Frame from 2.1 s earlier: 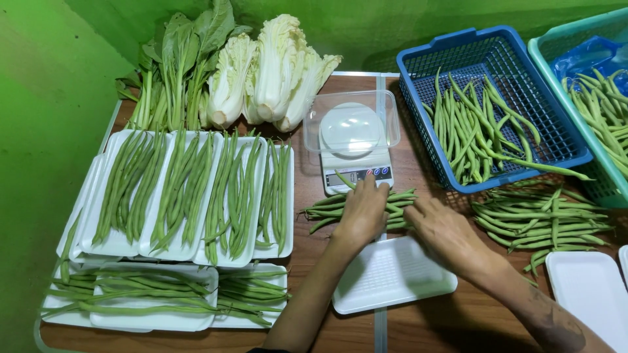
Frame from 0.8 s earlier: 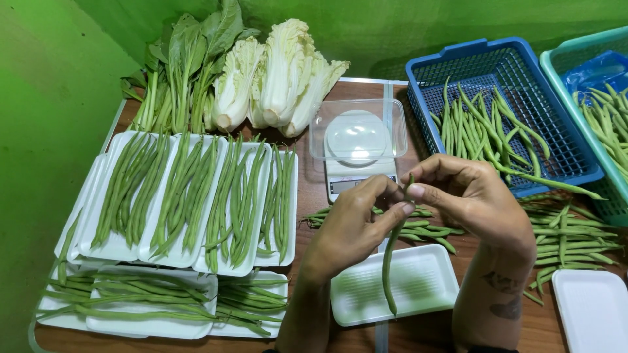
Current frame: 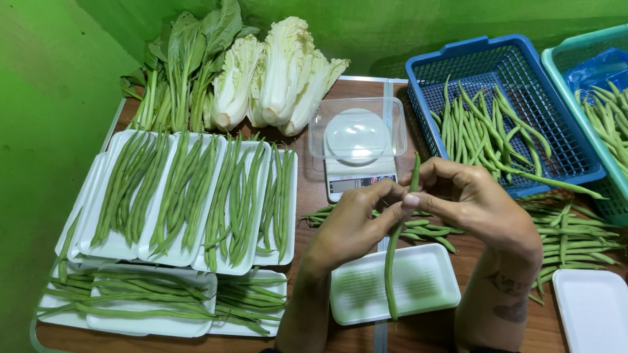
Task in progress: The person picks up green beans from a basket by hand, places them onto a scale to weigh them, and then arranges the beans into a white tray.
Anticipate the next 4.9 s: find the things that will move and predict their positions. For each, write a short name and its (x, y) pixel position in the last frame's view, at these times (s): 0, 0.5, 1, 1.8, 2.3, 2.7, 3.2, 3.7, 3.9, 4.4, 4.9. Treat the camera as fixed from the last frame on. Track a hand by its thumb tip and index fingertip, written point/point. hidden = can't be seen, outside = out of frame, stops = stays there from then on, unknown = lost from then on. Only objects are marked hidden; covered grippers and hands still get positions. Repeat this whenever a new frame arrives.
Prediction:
green bean: (394, 236) (390, 234) (391, 232) (392, 231) (387, 231) (385, 229) (397, 210) (458, 164) (467, 159) (398, 165) (370, 129)
left hand: (415, 202)/(410, 210) (411, 207)/(405, 209) (409, 207)/(405, 208) (409, 207)/(408, 205) (403, 200)/(403, 197) (402, 203)/(399, 205) (412, 195)/(409, 200) (401, 209)/(398, 213) (384, 202)/(399, 196) (354, 171)/(370, 175) (337, 158)/(309, 125)
right hand: (408, 201)/(410, 193) (426, 166)/(420, 192) (423, 178)/(415, 174) (411, 189)/(416, 192) (408, 198)/(410, 190) (414, 179)/(406, 175) (428, 162)/(434, 156) (509, 120)/(525, 126) (527, 115)/(552, 123) (427, 168)/(419, 136) (377, 132)/(372, 131)

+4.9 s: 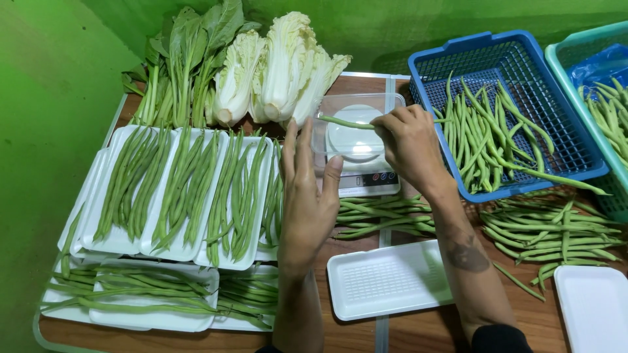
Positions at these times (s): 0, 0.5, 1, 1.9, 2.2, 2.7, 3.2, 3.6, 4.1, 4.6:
green bean: hidden hidden hidden (413, 159) (402, 186) (396, 203) (438, 166) (512, 157) (440, 150) (370, 112)
left hand: (340, 156)/(312, 122) (345, 160)/(322, 123) (352, 161)/(332, 124) (394, 175)/(397, 150) (404, 180)/(407, 179) (400, 170)/(403, 168) (417, 193)/(418, 187) (396, 216)/(413, 219) (357, 158)/(383, 142) (330, 147)/(305, 115)
right hand: (380, 129)/(374, 129) (365, 159)/(362, 154) (356, 211)/(349, 199) (429, 167)/(434, 151) (444, 145)/(429, 131) (403, 164)/(400, 159) (499, 117)/(510, 116) outside/(605, 110) (476, 162)/(466, 163) (394, 120)/(392, 114)

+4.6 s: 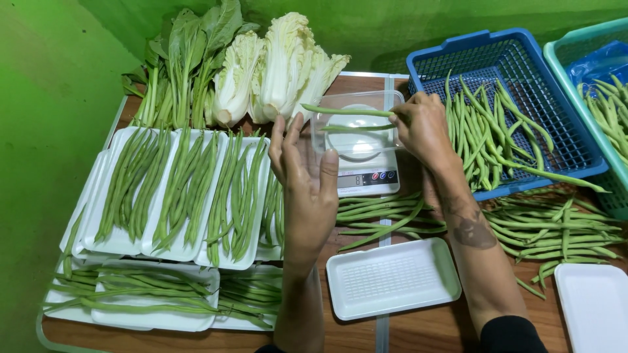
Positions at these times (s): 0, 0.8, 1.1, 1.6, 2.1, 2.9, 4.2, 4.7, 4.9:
green bean: (371, 112) (381, 121) stops
green bean: hidden hidden hidden (390, 175) (382, 200) (419, 155) (439, 174) (403, 159) (392, 114)
left hand: (331, 148)/(306, 116) (347, 152)/(325, 117) (372, 164)/(361, 129) (372, 185)/(384, 184) (400, 175)/(400, 176) (371, 163)/(365, 164) (408, 195)/(398, 199) (365, 171)/(364, 173) (336, 153)/(319, 128)
right hand: (395, 119)/(394, 114) (405, 239)/(396, 214) (407, 226)/(402, 219) (433, 161)/(414, 152) (407, 184)/(405, 153) (490, 159)/(482, 142) (490, 135)/(498, 132) (428, 173)/(429, 156) (429, 133)/(427, 128)

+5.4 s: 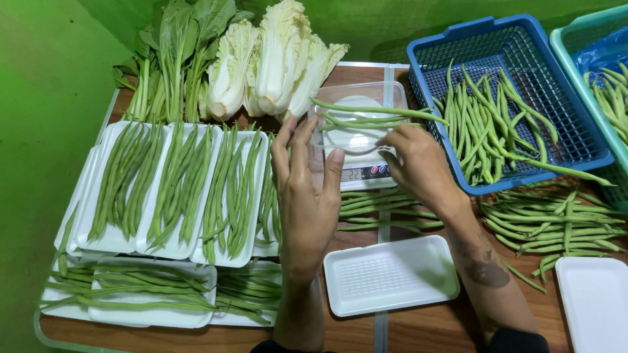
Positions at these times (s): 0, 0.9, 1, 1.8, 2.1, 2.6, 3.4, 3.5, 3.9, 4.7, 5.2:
green bean: hidden (400, 181) (396, 207) (393, 212) (395, 201) (387, 224) (409, 216) (407, 213) (406, 208) (403, 190) (412, 211)
left hand: (339, 151)/(318, 121) (361, 155)/(357, 122) (371, 156)/(377, 135) (419, 184)/(424, 175) (414, 187)/(415, 176) (417, 185)/(420, 174) (385, 156)/(390, 158) (382, 156)/(394, 158) (403, 171)/(409, 163) (392, 169)/(400, 155) (384, 157)/(398, 155)
right hand: (386, 154)/(380, 145) (406, 201)/(410, 200) (400, 215)/(404, 211) (417, 166)/(417, 168) (424, 167)/(422, 167) (427, 170)/(422, 166) (397, 211)/(406, 212) (397, 212)/(405, 212) (399, 203)/(395, 194) (394, 198)/(410, 194) (395, 204)/(403, 199)

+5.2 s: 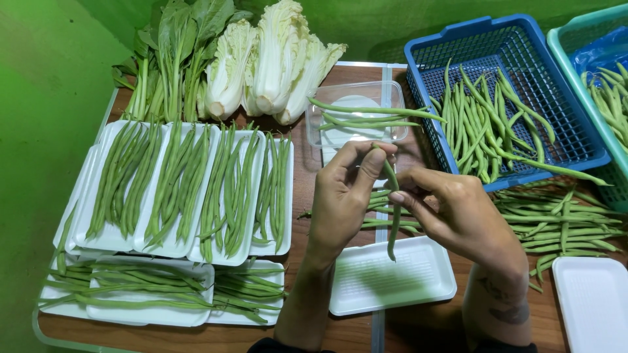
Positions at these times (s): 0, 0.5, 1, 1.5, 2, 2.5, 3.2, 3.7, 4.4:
green bean: (396, 202) (381, 207) (477, 168) (419, 144) (356, 114) (361, 117) (367, 117) (377, 121) (377, 121)
left hand: (380, 154)/(394, 152) (409, 176)/(407, 182) (421, 207)/(406, 215) (352, 169)/(355, 162) (305, 143)/(282, 109) (321, 147)/(304, 117) (323, 150)/(308, 120) (334, 151)/(318, 119) (355, 152)/(341, 123)
right hand: (392, 201)/(399, 196) (401, 170)/(403, 166) (549, 111)/(557, 122) (496, 132)/(487, 130) (397, 121)/(395, 110) (371, 124)/(363, 107) (367, 129)/(362, 128) (376, 213)/(369, 198) (414, 195)/(406, 181)

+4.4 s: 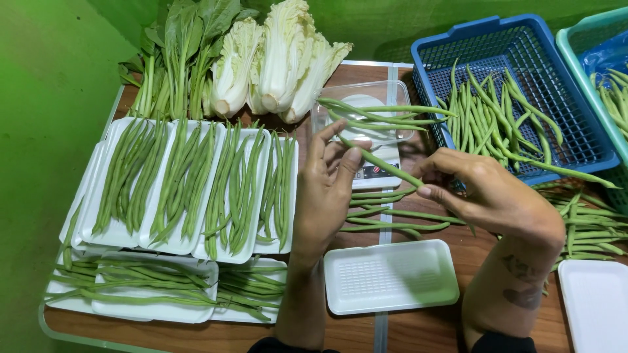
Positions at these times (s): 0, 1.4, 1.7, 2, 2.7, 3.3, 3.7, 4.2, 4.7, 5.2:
green bean: (397, 173) (401, 204) (408, 199) (415, 190) (431, 163) (410, 145) (369, 119) (368, 126) (375, 123) (375, 123)
left hand: (360, 151)/(346, 122) (407, 176)/(407, 165) (411, 182)/(410, 178) (414, 189)/(415, 185) (409, 196)/(403, 199) (371, 177)/(388, 164) (328, 141)/(319, 116) (310, 138)/(326, 134) (319, 138)/(331, 136) (312, 134)/(285, 110)
right hand: (418, 195)/(410, 181) (422, 137)/(413, 125) (416, 151)/(420, 152) (414, 155)/(413, 148) (443, 129)/(451, 128) (453, 117)/(439, 107) (419, 131)/(417, 115) (389, 127)/(387, 123) (364, 207)/(363, 204) (388, 177)/(380, 175)

